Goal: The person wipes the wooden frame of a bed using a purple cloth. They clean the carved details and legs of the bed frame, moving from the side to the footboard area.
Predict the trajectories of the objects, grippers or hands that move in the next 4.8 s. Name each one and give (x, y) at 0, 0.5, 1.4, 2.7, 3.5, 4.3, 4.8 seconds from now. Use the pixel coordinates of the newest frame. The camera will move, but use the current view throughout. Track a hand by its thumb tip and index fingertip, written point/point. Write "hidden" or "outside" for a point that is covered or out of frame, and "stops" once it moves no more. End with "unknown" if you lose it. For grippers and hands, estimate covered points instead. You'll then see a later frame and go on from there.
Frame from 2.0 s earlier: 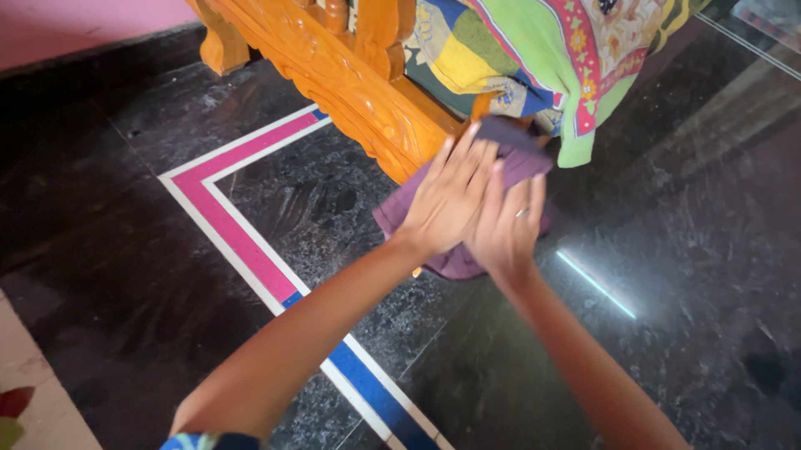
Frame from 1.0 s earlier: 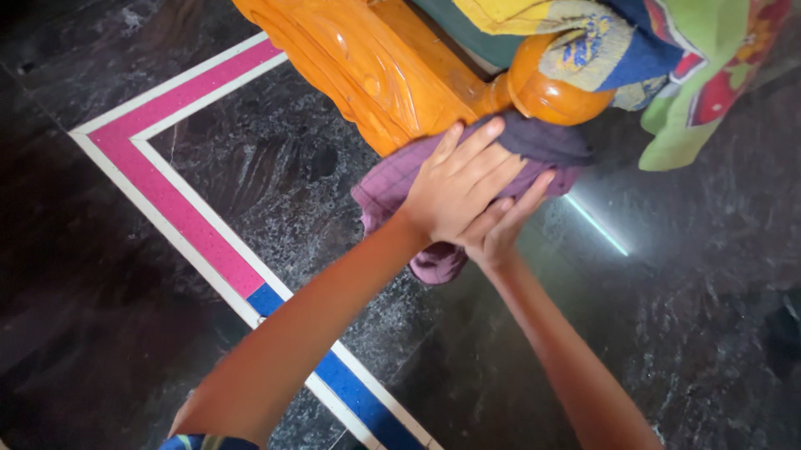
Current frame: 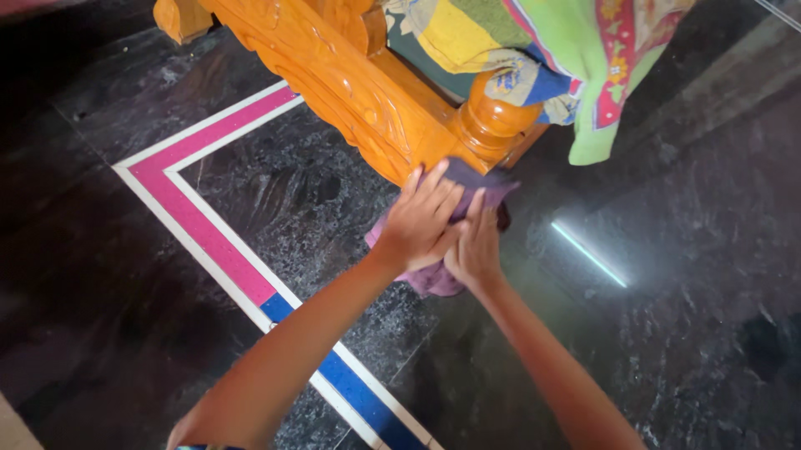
purple cloth: (444, 228) (461, 181) (451, 226) (397, 254) (393, 289) (451, 172) (442, 198)
left hand: (465, 228)/(460, 187) (499, 186)/(495, 143) (469, 246)/(465, 208) (423, 262)/(416, 241) (418, 278)/(413, 240) (483, 160)/(465, 109) (475, 203)/(456, 158)
right hand: (447, 229)/(482, 193) (478, 183)/(521, 158) (457, 246)/(509, 210) (412, 254)/(423, 236) (410, 280)/(429, 253) (463, 161)/(515, 141) (460, 196)/(510, 177)

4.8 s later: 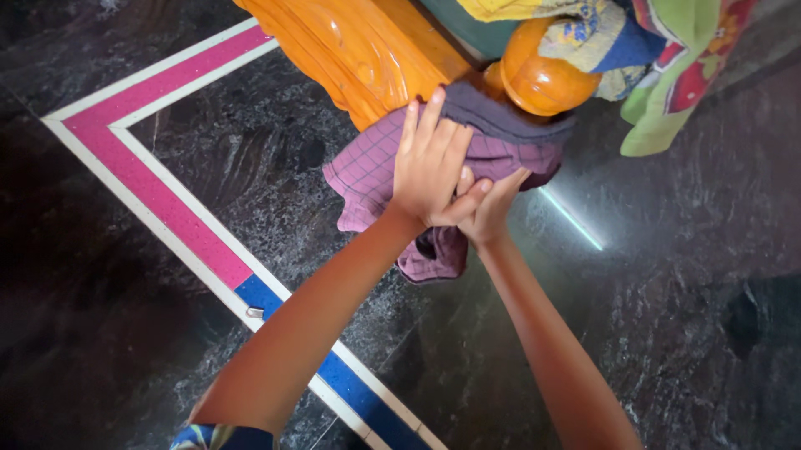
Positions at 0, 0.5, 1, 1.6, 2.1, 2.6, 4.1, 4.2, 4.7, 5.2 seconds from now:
purple cloth: (444, 172) (434, 190) (435, 171) (429, 242) (424, 195) (416, 195) (391, 204) (390, 207) (369, 200) (367, 210)
left hand: (486, 184)/(467, 126) (462, 214)/(454, 151) (490, 172)/(465, 104) (474, 203)/(429, 150) (495, 136)/(443, 112) (547, 117)/(498, 85) (448, 182)/(424, 156) (447, 190)/(419, 158) (431, 202)/(398, 149) (429, 225)/(405, 164)
right hand: (464, 171)/(524, 151) (447, 200)/(486, 173) (459, 175)/(502, 158) (446, 232)/(501, 201) (482, 159)/(555, 125) (502, 146)/(497, 125) (494, 197)/(505, 164) (489, 199)/(494, 170) (420, 214)/(434, 181) (409, 217)/(419, 198)

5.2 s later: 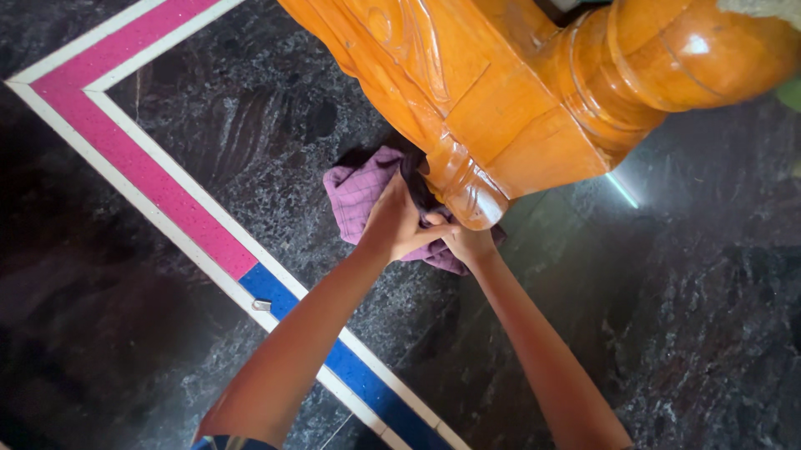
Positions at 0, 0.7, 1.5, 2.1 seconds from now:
purple cloth: (386, 206) (409, 242) (401, 249) (401, 243)
left hand: (455, 232)/(432, 161) (430, 195)/(420, 160) (417, 211)/(413, 179) (425, 189)/(415, 174)

